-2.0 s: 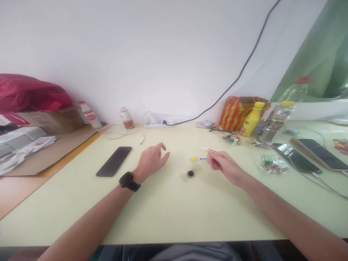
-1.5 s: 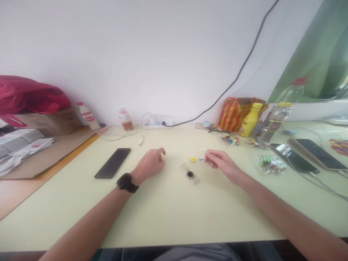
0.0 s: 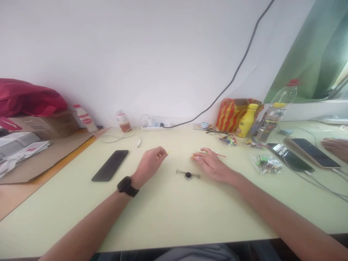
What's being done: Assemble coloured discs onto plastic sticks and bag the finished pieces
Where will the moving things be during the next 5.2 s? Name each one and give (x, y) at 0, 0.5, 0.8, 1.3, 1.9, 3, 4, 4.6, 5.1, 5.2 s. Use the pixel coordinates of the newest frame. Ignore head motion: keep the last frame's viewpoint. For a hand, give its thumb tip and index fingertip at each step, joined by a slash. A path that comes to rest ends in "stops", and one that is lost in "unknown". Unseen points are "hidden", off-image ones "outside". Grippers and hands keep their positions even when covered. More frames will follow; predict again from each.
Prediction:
yellow spinner arrow with disc: (204, 153) (210, 149) (203, 148) (194, 161) (189, 166) (190, 164) (186, 164) (179, 160) (176, 157) (174, 156)
small yellow pin: (167, 154) (171, 151) (175, 152) (176, 154) hidden hidden hidden hidden hidden hidden
left hand: (167, 154)/(165, 157) (172, 150)/(171, 154) (175, 154)/(175, 154) (178, 158)/(177, 156) (188, 172)/(190, 167) (191, 172)/(194, 169) (185, 167)/(184, 164) (179, 160)/(177, 160) (175, 156)/(175, 157) (173, 154)/(173, 156)
right hand: (198, 160)/(191, 162) (203, 150)/(203, 148) (205, 151)/(203, 148) (197, 164)/(196, 161) (193, 170)/(189, 165) (195, 169)/(191, 163) (198, 168)/(194, 164) (205, 156)/(209, 180) (205, 156)/(209, 178) (203, 158)/(206, 177)

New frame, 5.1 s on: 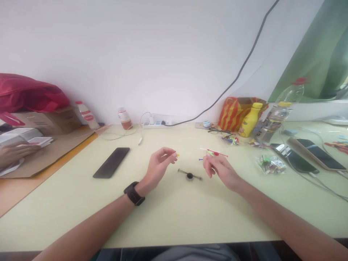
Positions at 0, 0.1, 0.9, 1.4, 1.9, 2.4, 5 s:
yellow spinner arrow with disc: (177, 156) (176, 155) (169, 154) (172, 158) (182, 161) (184, 170) hidden
blue spinner arrow with disc: hidden hidden (209, 161) (207, 156) (193, 164) (181, 173) (178, 181)
green spinner arrow with disc: (212, 154) (212, 154) hidden hidden hidden (202, 181) (199, 176)
red spinner arrow with disc: (216, 154) (216, 154) (216, 154) (215, 154) (196, 165) (194, 177) (191, 173)
white spinner arrow with disc: (209, 151) (209, 151) (209, 151) (206, 153) (197, 160) (185, 170) hidden
left hand: (177, 155)/(176, 156) (175, 153)/(174, 154) (174, 155)/(171, 155) (177, 159)/(177, 155) (190, 191)/(185, 152) (190, 185)/(189, 162) (191, 182)/(198, 175)
right hand: (207, 155)/(210, 178) (205, 157)/(207, 176) (209, 152)/(209, 147) (207, 154)/(205, 152) (195, 168)/(189, 161) (194, 192)/(187, 166) unknown

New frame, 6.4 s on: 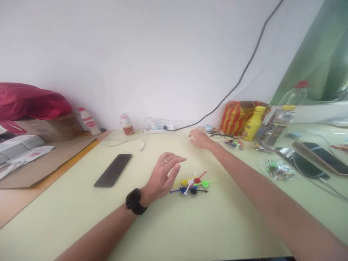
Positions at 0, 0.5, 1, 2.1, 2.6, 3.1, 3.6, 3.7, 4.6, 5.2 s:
small clear plastic bag: (192, 140) (200, 145) (194, 154) (195, 155) (191, 148) (186, 134) (191, 137) (193, 136) (194, 130) (195, 119)
left hand: (178, 166)/(187, 161) (200, 142)/(195, 143) (195, 137)/(192, 139) (197, 137)/(192, 142) (192, 133)/(187, 139) (169, 121)/(168, 126) (180, 125)/(178, 125) (185, 121)/(180, 121) (194, 136)/(193, 136) (198, 130)/(191, 111)
right hand: (190, 140)/(189, 139) (204, 133)/(198, 123) (199, 147)/(198, 139) (194, 142)/(197, 142) (196, 150)/(200, 150) (207, 139)/(206, 138) (202, 131)/(204, 131) (200, 132)/(202, 131) (208, 147)/(182, 130) (197, 141)/(187, 121)

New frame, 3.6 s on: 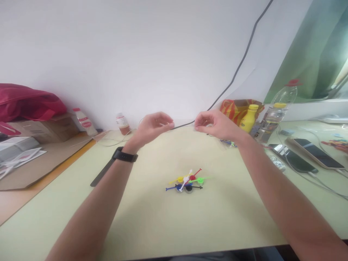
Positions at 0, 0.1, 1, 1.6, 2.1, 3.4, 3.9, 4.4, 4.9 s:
small clear plastic bag: (184, 136) (186, 134) (187, 128) (188, 118) (185, 123) (182, 142) (178, 146) (180, 148) (181, 151)
left hand: (174, 124)/(172, 123) (177, 120)/(174, 120) (187, 134)/(186, 134) (190, 128)/(184, 110) (191, 134)/(189, 125) (179, 155)/(189, 133) (177, 160)/(195, 143) (182, 161)/(200, 147) (183, 165)/(200, 144)
right hand: (195, 129)/(197, 129) (193, 130)/(195, 129) (200, 145)/(176, 128) (190, 139)/(182, 120) (183, 144)/(184, 114) (193, 139)/(195, 139) (203, 149)/(190, 147) (201, 159)/(177, 156) (208, 175)/(180, 163)

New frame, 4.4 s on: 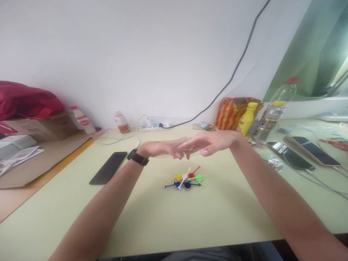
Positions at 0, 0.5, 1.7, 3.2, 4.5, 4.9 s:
yellow spinner arrow with disc: (179, 177) (179, 177) (179, 177) (187, 134) (169, 154) (165, 152)
white spinner arrow with disc: (184, 176) (184, 176) (184, 176) (192, 137) (175, 152) (171, 150)
small clear plastic bag: (179, 146) (180, 149) (174, 145) (173, 145) (174, 151) (170, 149)
left hand: (181, 159)/(199, 145) (182, 163)/(199, 142) (166, 163)/(176, 145) (164, 159)/(174, 143) (173, 151)/(185, 145) (169, 145)/(180, 142)
right hand: (200, 157)/(176, 154) (206, 173)/(178, 161) (195, 126)/(204, 130) (198, 138)/(198, 138) (190, 132)/(188, 134) (201, 172)/(199, 170)

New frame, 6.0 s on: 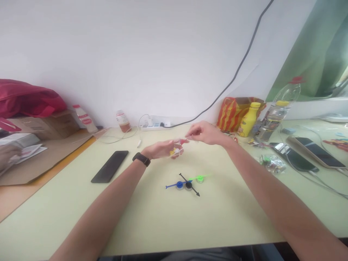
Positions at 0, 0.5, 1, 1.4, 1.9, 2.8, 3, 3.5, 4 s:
yellow spinner arrow with disc: (172, 153) (171, 152) (167, 153) (170, 143) (181, 145) hidden hidden hidden hidden
black spinner arrow with disc: (189, 185) (189, 185) (189, 185) (189, 185) (189, 184) (189, 130) (195, 132) (188, 142) (184, 143)
red spinner arrow with disc: (182, 142) (178, 146) (170, 146) (168, 136) (176, 138) hidden hidden hidden hidden
small clear plastic bag: (176, 148) (175, 148) (170, 147) (172, 136) (179, 141) (189, 150) (188, 148) (185, 144) (181, 145)
left hand: (175, 142)/(189, 143) (174, 146)/(185, 141) (170, 133)/(180, 140) (174, 138)/(173, 133) (184, 147)/(181, 140) (194, 154)/(192, 148) (193, 152)/(192, 147) (189, 149)/(188, 141) (185, 150)/(183, 142)
right hand: (188, 139)/(187, 140) (194, 139)/(199, 142) (190, 145)/(198, 150) (181, 178)/(182, 175) (183, 182)/(181, 176) (193, 121)/(190, 122) (196, 125)/(192, 125) (192, 125)/(197, 130) (195, 177)/(191, 173)

